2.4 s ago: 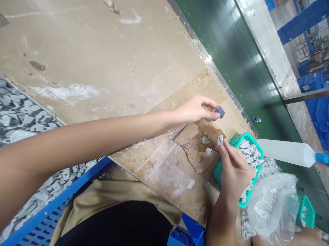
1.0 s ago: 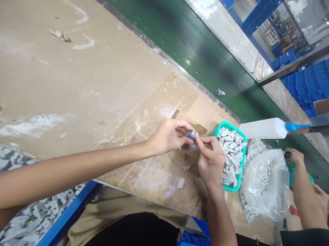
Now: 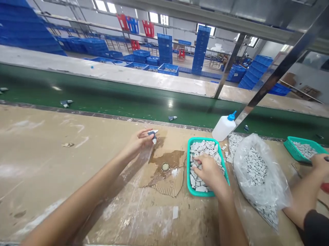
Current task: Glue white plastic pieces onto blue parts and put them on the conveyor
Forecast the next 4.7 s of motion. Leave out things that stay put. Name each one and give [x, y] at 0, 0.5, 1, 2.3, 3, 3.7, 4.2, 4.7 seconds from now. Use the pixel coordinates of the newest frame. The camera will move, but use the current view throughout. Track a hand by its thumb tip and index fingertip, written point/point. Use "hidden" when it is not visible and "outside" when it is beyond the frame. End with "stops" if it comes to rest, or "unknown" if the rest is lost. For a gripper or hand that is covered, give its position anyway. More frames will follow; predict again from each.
blue plastic part: [152, 134] [58, 108] stops
blue plastic part: [172, 118] [172, 118] [162, 124] [150, 146] [161, 155] [168, 166] [168, 164] [160, 155]
small white plastic piece: hidden [197, 151] [191, 152] [159, 168] [163, 160] [160, 164] [158, 162] [153, 151]
left hand: [155, 136]/[153, 129] [161, 116]/[158, 112] [167, 127]/[167, 120] [146, 150]/[150, 148] [157, 162]/[156, 158] [161, 171]/[160, 167] [161, 169]/[161, 164] [150, 162]/[152, 151]
right hand: [195, 166]/[192, 162] [197, 153]/[194, 153] [189, 157]/[189, 155] [162, 171]/[160, 169] [167, 164]/[163, 158] [169, 166]/[158, 163] [169, 167]/[155, 162] [206, 147]/[208, 138]

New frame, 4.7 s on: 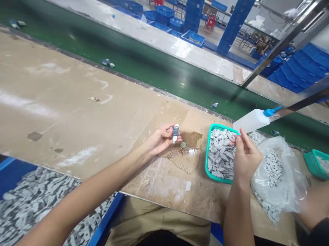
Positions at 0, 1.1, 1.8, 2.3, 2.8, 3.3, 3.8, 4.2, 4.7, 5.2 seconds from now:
blue plastic part: [176, 132] [93, 52] stops
blue plastic part: [214, 105] [205, 98] [193, 111] [175, 118] [170, 112] [177, 116] [187, 132] [190, 138] [189, 137] [186, 137]
small white plastic piece: hidden hidden [221, 140] [190, 138] [183, 142] [179, 144] [189, 134] [186, 136] [184, 134] [184, 133]
left hand: [173, 136]/[175, 126] [201, 103]/[201, 96] [197, 114]/[195, 107] [178, 120]/[179, 109] [172, 115]/[173, 114] [175, 120]/[178, 117] [183, 137]/[185, 132] [184, 141]/[186, 136] stops
right hand: [237, 138]/[239, 129] [233, 142]/[225, 139] [226, 140]/[222, 136] [189, 143]/[191, 139] [184, 146]/[184, 142] [182, 148]/[180, 147] [195, 139]/[190, 132] [193, 140]/[187, 133] [194, 141]/[184, 134] [192, 141]/[183, 135]

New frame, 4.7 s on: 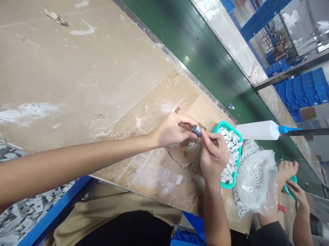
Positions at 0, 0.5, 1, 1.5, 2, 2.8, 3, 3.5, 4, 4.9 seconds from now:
blue plastic part: [196, 131] [187, 127] [184, 120] [175, 76] [168, 39] stops
blue plastic part: [230, 106] [230, 106] [230, 106] [230, 106] [230, 106] [205, 97] [192, 101] [182, 87] [183, 95] [195, 132]
small white plastic piece: [198, 128] [196, 127] [196, 116] [192, 70] hidden hidden hidden hidden hidden hidden
small white plastic piece: hidden hidden hidden hidden hidden [226, 142] [213, 141] [187, 136] [179, 135] [202, 133]
left hand: [197, 138]/[199, 132] [194, 136]/[199, 131] [190, 125]/[195, 116] [188, 78]/[189, 72] [209, 81]/[209, 74] [197, 95]/[198, 91] [188, 101]/[189, 96] [185, 93]/[186, 88] [188, 98]/[190, 97] [195, 137]/[199, 132]
right hand: [206, 140]/[200, 129] [204, 139]/[196, 128] [261, 146]/[259, 135] [220, 149]/[218, 140] [227, 150]/[218, 145] [222, 144]/[220, 138] [211, 143]/[205, 136] [190, 140]/[186, 137] [184, 141]/[183, 138] [207, 141]/[207, 132]

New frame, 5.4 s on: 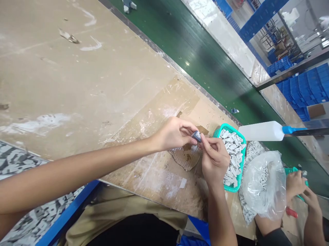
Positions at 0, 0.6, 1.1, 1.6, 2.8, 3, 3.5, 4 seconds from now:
blue plastic part: [196, 136] [187, 121] [177, 95] [156, 37] stops
blue plastic part: [234, 111] [234, 111] [234, 111] [234, 111] [219, 138] [210, 123] [194, 108] [188, 105]
small white plastic piece: [198, 134] [197, 116] [189, 91] [193, 56] hidden hidden hidden hidden
small white plastic piece: hidden hidden hidden [225, 142] [230, 147] [219, 147] [201, 137] [188, 137]
left hand: [198, 144]/[199, 137] [188, 126]/[194, 114] [184, 98]/[187, 90] [207, 85]/[207, 70] [216, 138]/[213, 123] [209, 127]/[205, 116] [195, 110]/[198, 101] [194, 107]/[196, 99]
right hand: [206, 145]/[199, 134] [255, 146]/[261, 134] [219, 151]/[219, 140] [225, 145]/[221, 140] [240, 151]/[223, 138] [223, 152]/[211, 137] [203, 140]/[198, 132] [192, 144]/[188, 139]

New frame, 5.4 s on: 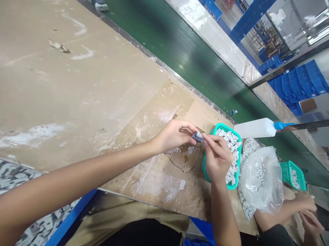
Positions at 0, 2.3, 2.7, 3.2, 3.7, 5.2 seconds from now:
blue plastic part: [197, 137] [190, 65] outside stops
blue plastic part: [233, 112] [233, 112] [215, 88] [207, 82] [193, 117] [186, 115]
small white plastic piece: [199, 135] [203, 69] hidden hidden hidden hidden
small white plastic piece: hidden hidden hidden [218, 149] [219, 147] [182, 140]
left hand: [197, 143]/[197, 135] [203, 73]/[198, 66] [208, 90]/[206, 88] [199, 83]/[198, 80] [190, 115]/[189, 111] [186, 124]/[187, 116]
right hand: [206, 142]/[202, 134] [215, 152]/[212, 151] [218, 152]/[213, 151] [220, 151]/[214, 148] [221, 153]/[216, 139] [185, 145]/[184, 142]

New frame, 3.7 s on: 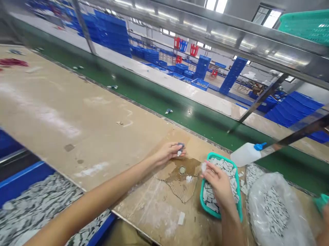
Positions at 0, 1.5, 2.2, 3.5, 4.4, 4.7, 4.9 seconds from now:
blue plastic part: [181, 146] [181, 148] [186, 157] [188, 168] [174, 153] [171, 144] [174, 141]
small white plastic piece: [204, 167] [180, 168] [187, 161] [182, 163] [176, 149] [174, 140] [174, 138]
left hand: [182, 147]/[183, 145] [180, 153]/[182, 148] [182, 161]/[184, 157] [183, 169]/[185, 166] [173, 157]/[176, 149] [172, 144]/[174, 142] [173, 143]/[174, 141]
right hand: [204, 170]/[203, 162] [181, 171]/[182, 170] [190, 166]/[187, 159] [189, 167]/[183, 168] [205, 163]/[203, 161] [211, 172]/[210, 165] [211, 180]/[209, 169]

